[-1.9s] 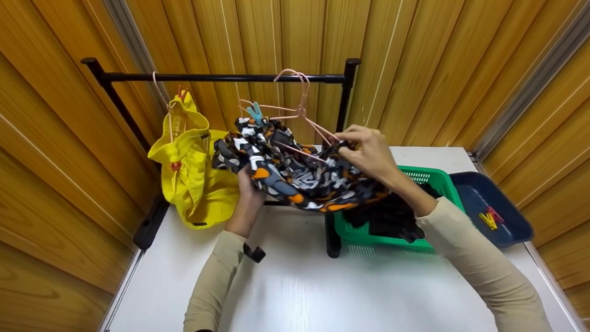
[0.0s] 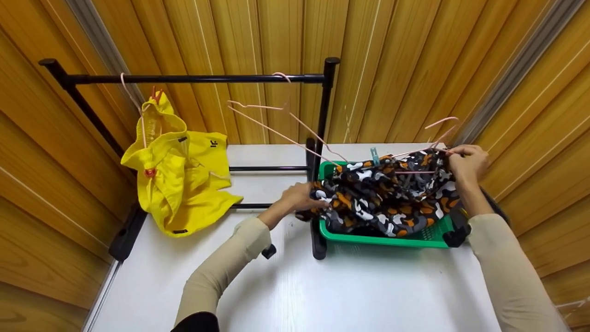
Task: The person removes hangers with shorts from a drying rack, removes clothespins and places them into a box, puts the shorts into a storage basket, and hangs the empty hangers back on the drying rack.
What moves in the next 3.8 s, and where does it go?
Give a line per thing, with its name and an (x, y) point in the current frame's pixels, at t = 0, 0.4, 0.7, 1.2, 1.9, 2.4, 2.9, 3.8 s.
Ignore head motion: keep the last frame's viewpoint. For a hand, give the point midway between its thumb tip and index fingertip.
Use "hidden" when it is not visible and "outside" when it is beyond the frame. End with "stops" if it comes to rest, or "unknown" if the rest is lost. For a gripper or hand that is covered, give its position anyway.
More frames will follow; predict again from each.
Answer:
camouflage shorts: hidden (395, 196) (394, 197) (384, 200) (376, 199) (374, 200) (371, 198) (377, 200)
pink wire hanger: hidden (421, 157) (423, 164) (399, 166) (390, 165) (390, 166) (383, 163) (375, 171)
pink wire hanger: (287, 120) (287, 120) (287, 120) (283, 127) (276, 131) (252, 133) (238, 128) (238, 128)
light blue clothespin: hidden (375, 167) (381, 172) (355, 173) (342, 166) (341, 169) (335, 167) (326, 178)

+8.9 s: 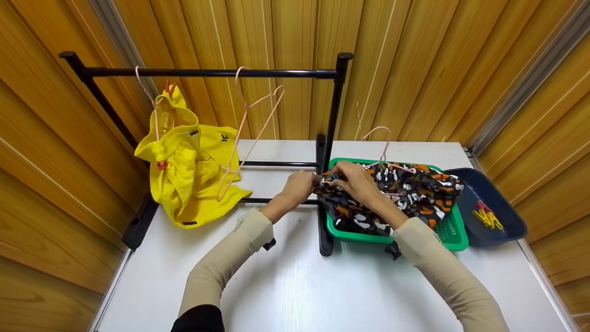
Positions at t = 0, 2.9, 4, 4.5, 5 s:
left hand: (320, 186) (322, 188) (342, 181) (341, 182) (346, 172)
right hand: (336, 182) (477, 192) (449, 171) unknown

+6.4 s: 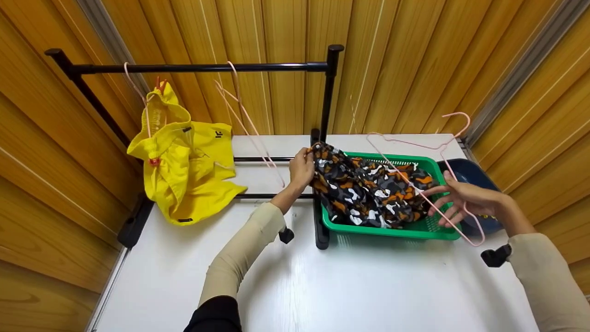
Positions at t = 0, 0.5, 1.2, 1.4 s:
pink wire hanger: (436, 168) (429, 162) (399, 169) (380, 168)
right hand: (437, 188) (438, 183) (423, 190) (413, 190)

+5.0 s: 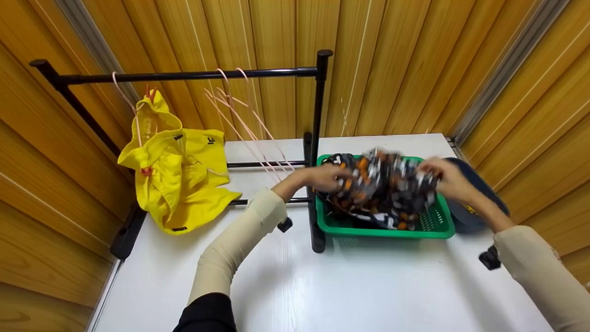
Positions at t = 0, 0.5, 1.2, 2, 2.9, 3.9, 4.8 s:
camouflage shorts: (380, 189) (380, 198) (374, 202) (377, 200) (375, 203) stops
left hand: (355, 182) (363, 187) (360, 206) (357, 191) unknown

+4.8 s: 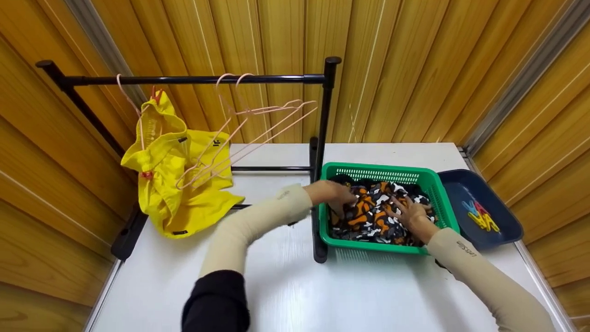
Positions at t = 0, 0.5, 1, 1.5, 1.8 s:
pink wire hanger: (230, 132) (233, 118) (248, 128) (252, 135) (252, 135)
left hand: (352, 213) (256, 139) (246, 149) (213, 129) (152, 133)

